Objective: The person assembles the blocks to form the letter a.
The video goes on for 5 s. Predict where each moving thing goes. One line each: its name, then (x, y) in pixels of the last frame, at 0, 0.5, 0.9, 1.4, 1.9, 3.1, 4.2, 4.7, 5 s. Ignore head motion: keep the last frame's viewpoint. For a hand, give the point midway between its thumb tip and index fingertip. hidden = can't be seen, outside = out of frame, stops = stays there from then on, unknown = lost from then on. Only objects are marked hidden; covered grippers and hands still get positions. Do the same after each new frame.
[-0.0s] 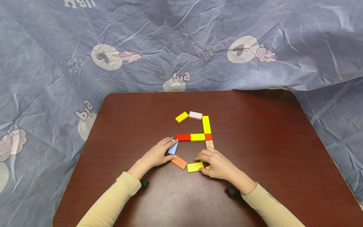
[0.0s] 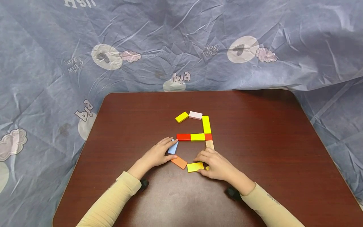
right hand: (201, 166) (197, 169) (197, 169) (206, 159) (206, 159) (205, 159) (197, 169) (203, 162) (218, 161)

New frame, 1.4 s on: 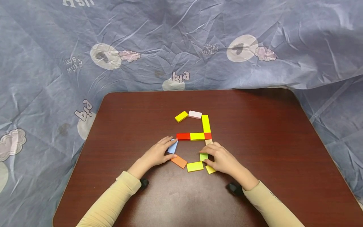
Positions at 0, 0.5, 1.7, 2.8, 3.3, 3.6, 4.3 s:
pale yellow rectangular block: (212, 170) (212, 170) (212, 170) hidden hidden (214, 167) (222, 170)
right hand: (206, 158) (206, 158) (204, 158) (196, 168) (203, 161) (218, 161) (226, 172)

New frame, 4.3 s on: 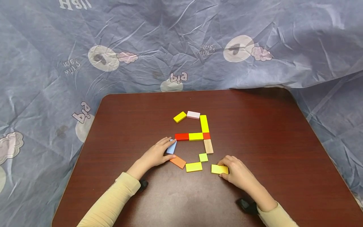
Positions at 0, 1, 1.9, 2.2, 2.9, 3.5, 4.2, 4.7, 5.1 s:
pale yellow rectangular block: (220, 169) (217, 161) stops
right hand: (224, 171) (220, 164) (218, 165) (218, 165) (218, 164) (229, 142) (208, 120) (208, 128) (208, 128)

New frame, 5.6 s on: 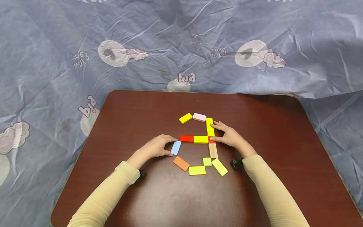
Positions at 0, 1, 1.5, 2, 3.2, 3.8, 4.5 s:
left hand: (179, 148) (186, 137) (186, 128) (189, 121) (189, 121) (194, 117) (203, 118)

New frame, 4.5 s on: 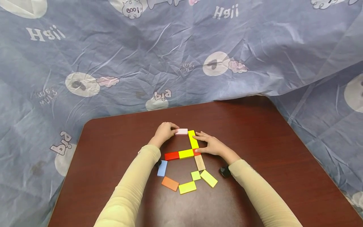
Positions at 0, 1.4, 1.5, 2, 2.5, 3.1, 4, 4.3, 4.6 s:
left hand: (182, 130) (170, 133) (170, 133) (170, 135) (170, 133) (163, 151) (164, 169) stops

